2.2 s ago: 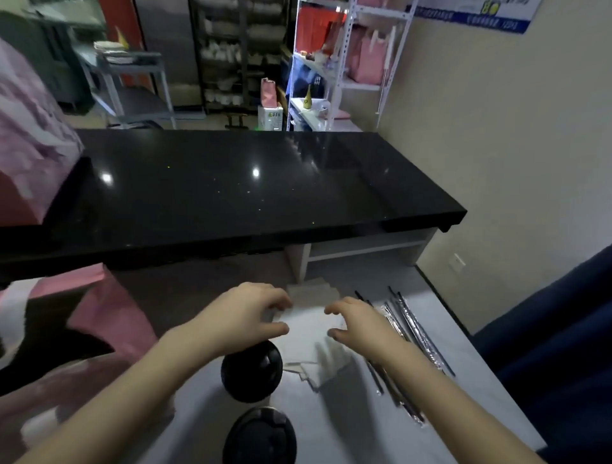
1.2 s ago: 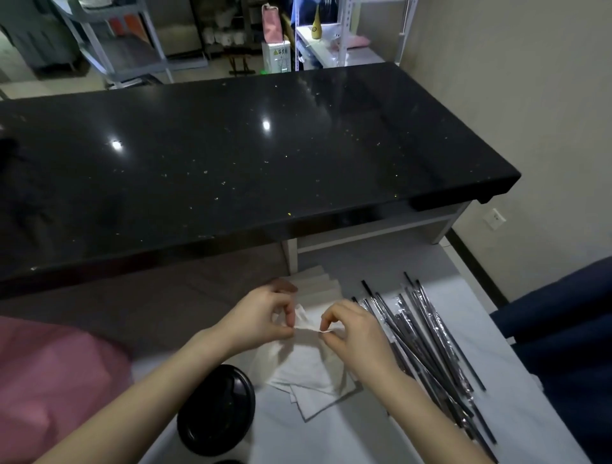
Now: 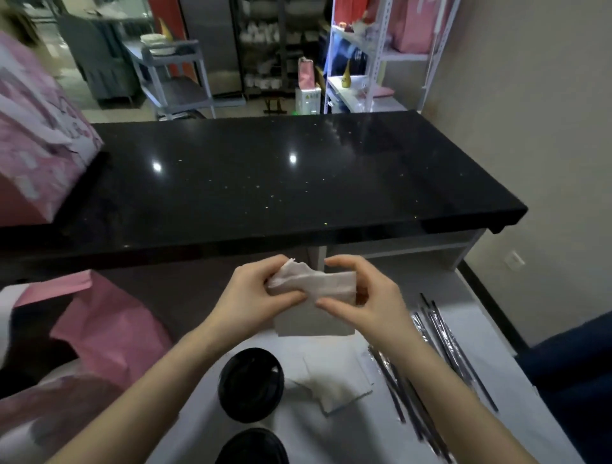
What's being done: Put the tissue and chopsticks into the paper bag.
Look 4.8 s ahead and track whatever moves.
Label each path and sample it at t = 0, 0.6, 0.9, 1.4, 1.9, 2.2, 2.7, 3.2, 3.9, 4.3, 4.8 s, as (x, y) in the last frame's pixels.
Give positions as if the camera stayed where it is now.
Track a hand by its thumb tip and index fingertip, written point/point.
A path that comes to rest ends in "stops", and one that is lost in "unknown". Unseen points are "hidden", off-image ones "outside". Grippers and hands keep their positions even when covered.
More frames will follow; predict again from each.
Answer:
white tissue: (314, 298) outside outside outside stops
pair of dark wrapped chopsticks: hidden hidden hidden hidden hidden hidden hidden (425, 371) (376, 345) (32, 362) outside
pink patterned paper bag with white handles: (76, 364) (76, 364) (118, 367) (137, 361) (121, 353) stops
left hand: (306, 296)/(298, 289) outside outside outside outside (279, 371)/(283, 363) (397, 359)/(409, 352) (403, 356)/(402, 343) (352, 345)/(356, 335) outside outside
right hand: (317, 302)/(326, 269) outside outside outside (89, 368)/(87, 352) (335, 386)/(333, 368) (415, 401)/(436, 393) (447, 396)/(447, 398) (418, 359)/(404, 342) (101, 357)/(88, 332) outside

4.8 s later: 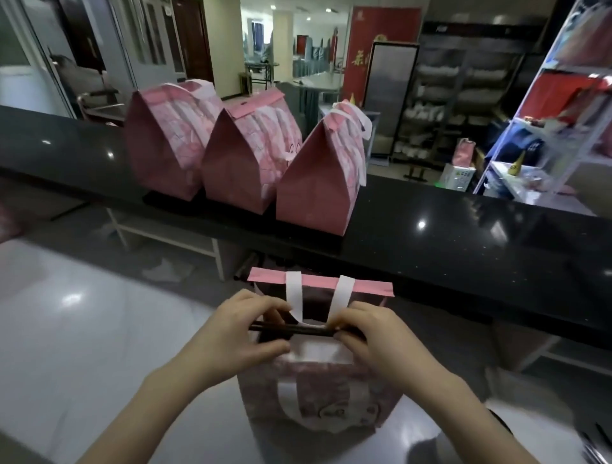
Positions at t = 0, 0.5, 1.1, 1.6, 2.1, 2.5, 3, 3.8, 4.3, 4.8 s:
pink patterned paper bag with white handles: (320, 359) (330, 357) (332, 350) (322, 363) (321, 363) (321, 364) (321, 363) (322, 366) stops
left hand: (290, 348)/(294, 313) (272, 347)/(281, 294) (284, 319)/(284, 257) (280, 316)/(279, 297) (269, 323)/(271, 313) (249, 322)/(261, 320) (251, 318)/(257, 321) (272, 326)/(279, 309) (315, 332)/(315, 326) (258, 332)/(262, 316)
right hand: (334, 327)/(322, 321) (341, 324)/(335, 304) (363, 287)/(353, 288) (348, 360)/(344, 316) (369, 342)/(370, 327) (385, 340)/(370, 331) (389, 339)/(384, 337) (374, 335)/(370, 321) (336, 329)/(331, 327) (383, 346)/(379, 332)

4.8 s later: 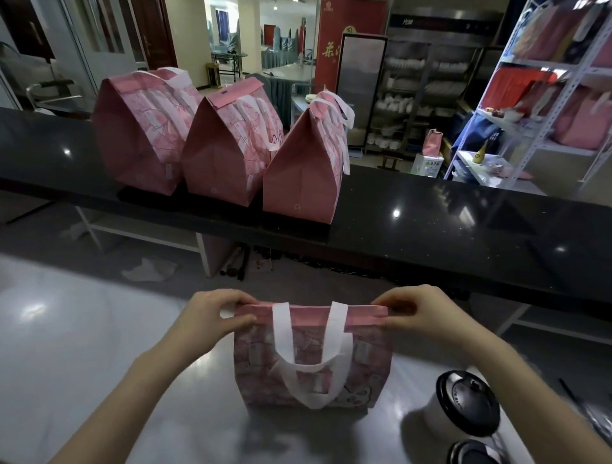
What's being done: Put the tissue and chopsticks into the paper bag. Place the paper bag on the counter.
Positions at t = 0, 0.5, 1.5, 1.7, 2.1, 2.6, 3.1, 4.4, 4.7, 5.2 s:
pink patterned paper bag with white handles: (313, 356) (310, 350) (250, 421) (179, 450) (15, 398) outside (13, 162) (116, 135) stops
left hand: (255, 322)/(258, 306) (264, 375)/(272, 340) outside outside outside outside outside outside outside outside
right hand: (377, 325)/(372, 312) (369, 293)/(370, 274) outside outside outside outside outside outside outside outside

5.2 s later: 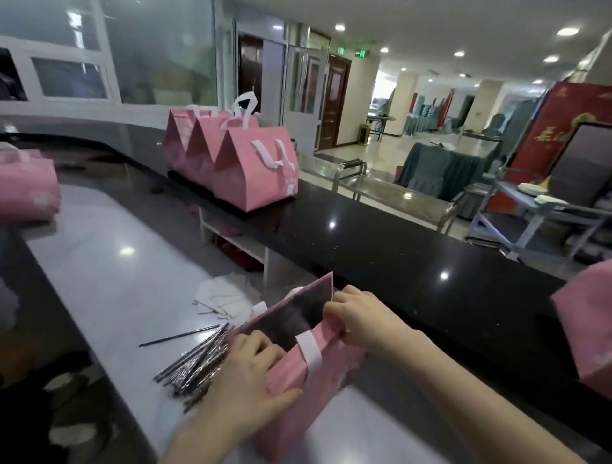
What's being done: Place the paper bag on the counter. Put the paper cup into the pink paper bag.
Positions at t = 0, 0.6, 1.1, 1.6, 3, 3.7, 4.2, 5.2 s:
pink patterned paper bag with white handles: (298, 364) outside hidden hidden hidden hidden hidden hidden
left hand: (302, 397)/(289, 365) outside unknown
right hand: (345, 328)/(327, 314) outside unknown

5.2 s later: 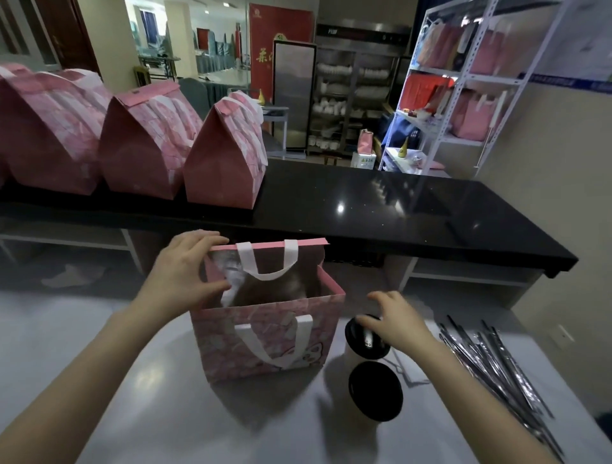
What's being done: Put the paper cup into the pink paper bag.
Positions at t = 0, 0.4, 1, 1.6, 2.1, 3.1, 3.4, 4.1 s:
pink patterned paper bag with white handles: (270, 314) (272, 322) (266, 331) (264, 335) (253, 330) (246, 318) (241, 319) (232, 323)
white paper cup with black lid: (366, 340) (370, 318) (265, 322) (242, 324) (244, 323) (250, 321) (250, 331) (228, 328)
left hand: (228, 288)/(224, 244) (249, 338)/(250, 259) (239, 347)/(241, 279) (225, 369)/(225, 287) (209, 351)/(219, 282) (191, 319)/(222, 264) (192, 320)/(225, 265) (183, 326)/(213, 269)
right hand: (358, 316)/(368, 294) (360, 332)/(368, 291) (260, 346)/(246, 285) (235, 346)/(236, 293) (235, 346)/(238, 295) (238, 336)/(245, 292) (237, 345)/(245, 299) (218, 348)/(222, 299)

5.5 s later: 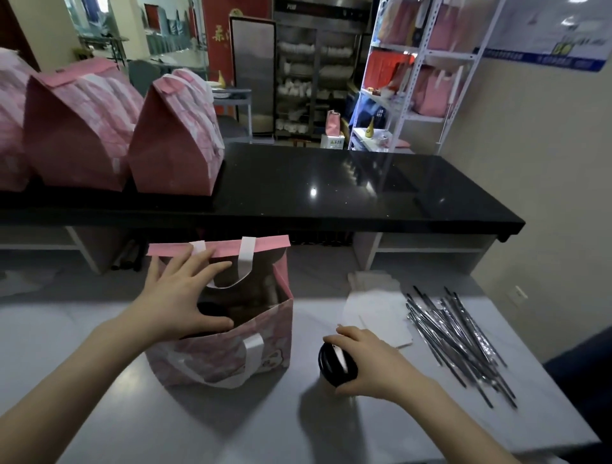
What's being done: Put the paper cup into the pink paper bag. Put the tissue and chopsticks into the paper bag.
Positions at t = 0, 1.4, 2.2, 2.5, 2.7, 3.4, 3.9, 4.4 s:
pink patterned paper bag with white handles: (225, 316) (240, 334) (240, 336) (238, 328) (235, 321) (232, 320) (204, 313) (204, 313)
brown paper cup with black lid: (338, 366) (248, 321) (230, 339) (233, 337) (227, 328) (216, 307) hidden hidden
left hand: (235, 319)/(229, 255) (214, 380)/(206, 279) (220, 376)/(208, 273) (215, 354)/(207, 259) (211, 348)/(210, 256) (188, 329)/(192, 263) (279, 288)/(276, 275) (374, 316)/(373, 309)
right hand: (337, 391)/(324, 337) (255, 341)/(238, 292) (241, 348)/(216, 301) (245, 346)/(224, 300) (233, 343)/(221, 293) (269, 330)/(281, 321) (329, 286)/(318, 258) (397, 320)/(393, 300)

